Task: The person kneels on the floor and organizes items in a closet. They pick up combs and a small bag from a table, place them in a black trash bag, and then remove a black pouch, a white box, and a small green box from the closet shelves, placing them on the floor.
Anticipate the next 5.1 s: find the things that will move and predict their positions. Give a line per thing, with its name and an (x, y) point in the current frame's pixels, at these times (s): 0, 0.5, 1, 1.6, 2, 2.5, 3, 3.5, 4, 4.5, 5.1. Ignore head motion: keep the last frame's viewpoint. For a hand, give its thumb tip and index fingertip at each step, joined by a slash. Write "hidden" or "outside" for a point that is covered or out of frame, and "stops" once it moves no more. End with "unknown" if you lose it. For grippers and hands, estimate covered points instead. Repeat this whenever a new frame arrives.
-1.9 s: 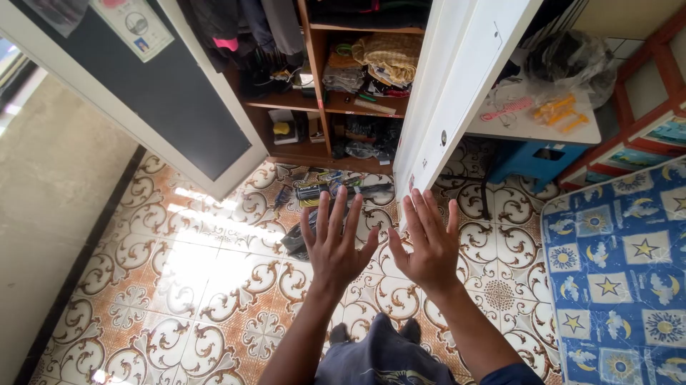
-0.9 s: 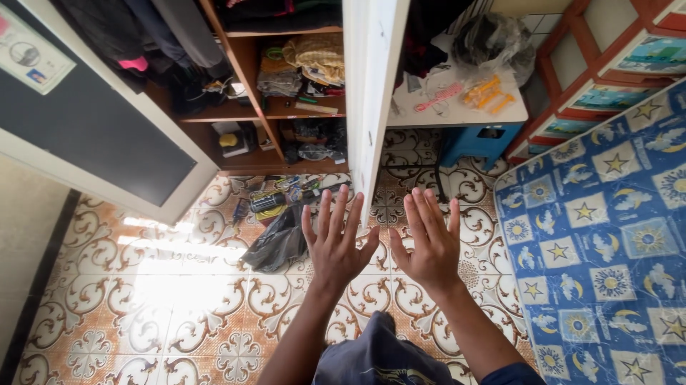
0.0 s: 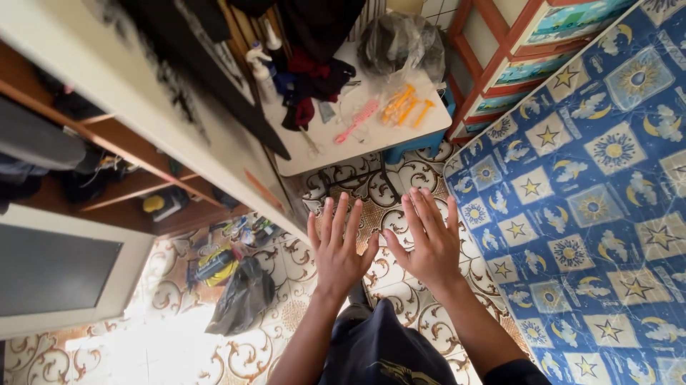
clear bag of orange razors: (405, 107) (405, 107) (405, 107) (406, 111) (407, 115) (415, 109) (395, 111) (385, 118) (387, 120) (398, 118) (412, 118)
scissors with clear handles: (309, 142) (309, 142) (309, 142) (309, 142) (309, 142) (309, 142) (306, 139) (309, 150) (364, 124) (384, 120) (399, 117)
left hand: (375, 232)/(357, 201) (407, 161)/(394, 129) (410, 123)/(395, 112) (395, 115)/(381, 120) (402, 125)/(392, 128) (410, 131)/(405, 130) (330, 143)/(313, 144) (326, 158)/(307, 161) (375, 141)/(359, 133) (379, 139)/(374, 129) (343, 147)/(342, 146)
right hand: (388, 229)/(406, 197) (414, 156)/(426, 127) (426, 128)/(429, 120) (415, 116)/(426, 117) (415, 110)/(413, 127) (405, 117)/(407, 119) (384, 123)/(387, 121) (373, 133)/(375, 133) (376, 135)/(372, 134) (389, 135)/(386, 126) (402, 136)/(398, 128)

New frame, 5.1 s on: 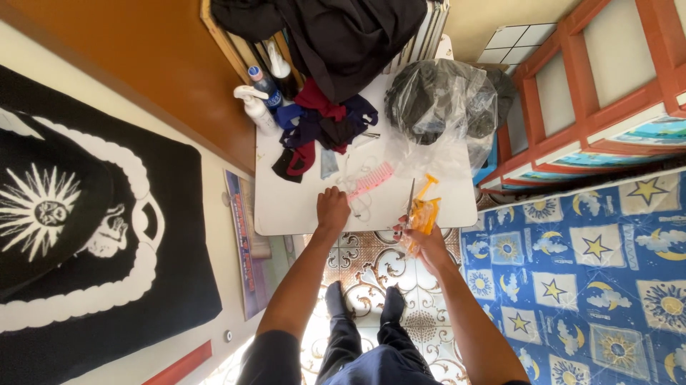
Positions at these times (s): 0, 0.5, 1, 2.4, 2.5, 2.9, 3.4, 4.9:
clear bag of orange razors: (424, 214) (415, 210) (426, 202) (365, 262) (335, 299) outside outside outside
pink comb: (368, 182) (370, 190) (415, 188) (343, 240) (311, 278) outside outside outside
left hand: (342, 203)/(341, 200) (358, 224)/(353, 216) (399, 233)/(400, 226) (346, 308)/(334, 282) (320, 349)/(306, 320) outside outside outside
right hand: (406, 232)/(406, 216) (395, 227)/(394, 209) (402, 215)/(405, 208) (351, 289)/(344, 256) (320, 328)/(310, 291) outside outside outside

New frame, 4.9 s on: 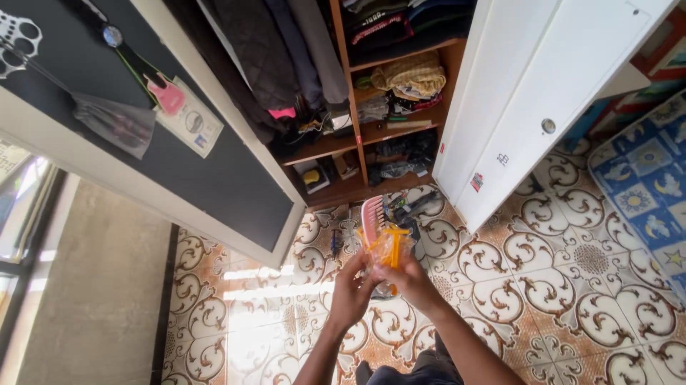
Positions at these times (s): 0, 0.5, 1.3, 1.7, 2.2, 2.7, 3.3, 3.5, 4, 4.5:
clear bag of orange razors: (387, 248) (400, 270) (378, 264) (378, 253) (369, 226) (343, 228) (352, 227) stops
pink comb: (371, 219) (383, 243) (369, 247) (371, 235) (363, 214) (339, 219) (351, 218) (353, 217) stops
left hand: (382, 274)/(379, 250) (393, 296)/(389, 268) (371, 286)/(360, 263) (366, 269)/(363, 252) (360, 234)/(359, 228) (340, 237)/(337, 233) (350, 236)/(348, 232) (351, 235)/(349, 232) (351, 233)/(346, 226) (354, 231)/(350, 222)
right hand: (379, 267)/(372, 249) (386, 290)/(383, 272) (376, 273)/(373, 264) (373, 259)/(372, 251) (365, 234)/(364, 228) (339, 232)/(343, 228) (344, 224)/(352, 222) (345, 224)/(354, 221) (350, 227)/(361, 221) (357, 234)/(359, 226)

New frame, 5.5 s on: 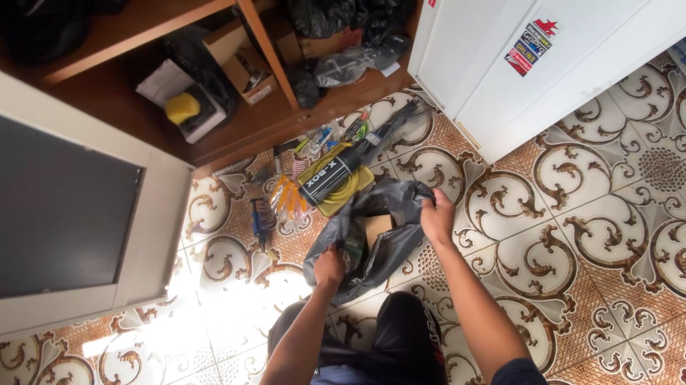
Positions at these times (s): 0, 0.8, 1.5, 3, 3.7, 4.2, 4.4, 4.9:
black trash bag: (370, 235) (472, 195) (356, 181) stops
left hand: (341, 249)/(336, 248) (434, 167)/(433, 163) (405, 203)/(400, 175) (90, 45)/outside (98, 46)/outside (102, 48)/outside (103, 49)/outside (105, 51)/outside
right hand: (425, 196)/(424, 191) (532, 202)/(541, 183) (422, 200)/(439, 170) outside outside outside outside outside

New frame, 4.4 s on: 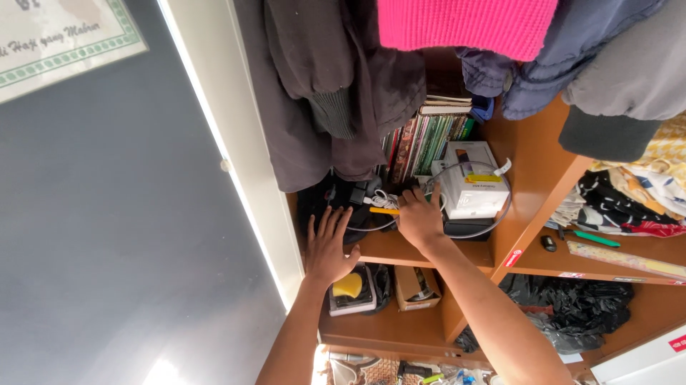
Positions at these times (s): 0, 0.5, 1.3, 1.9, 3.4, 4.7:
bundle of charger cables with an orange razor: (383, 204) (378, 194) (408, 215) (434, 296) outside outside
left hand: (355, 249)/(348, 207) (353, 250)/(346, 205) (394, 243)/(360, 200) (433, 333)/(387, 242) outside outside/(375, 381)
right hand: (401, 212)/(405, 199) (405, 200)/(404, 199) (444, 227)/(441, 218) (468, 310)/(476, 300) outside outside

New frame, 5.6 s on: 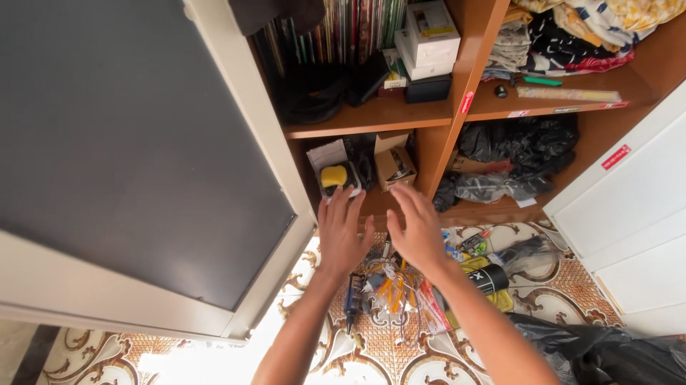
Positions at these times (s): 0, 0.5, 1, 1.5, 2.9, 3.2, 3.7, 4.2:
left hand: (369, 217)/(361, 191) (379, 135)/(370, 112) (374, 115)/(366, 89) (374, 116)/(366, 89) (433, 125)/(426, 96) (403, 108)/(391, 79) (388, 112)/(362, 83) (375, 114)/(374, 92)
right hand: (390, 212)/(394, 188) (391, 127)/(393, 106) (382, 105)/(380, 91) (387, 105)/(382, 101) (484, 112)/(491, 98) (444, 120)/(446, 109) (381, 85)/(389, 86) (377, 79)/(387, 97)

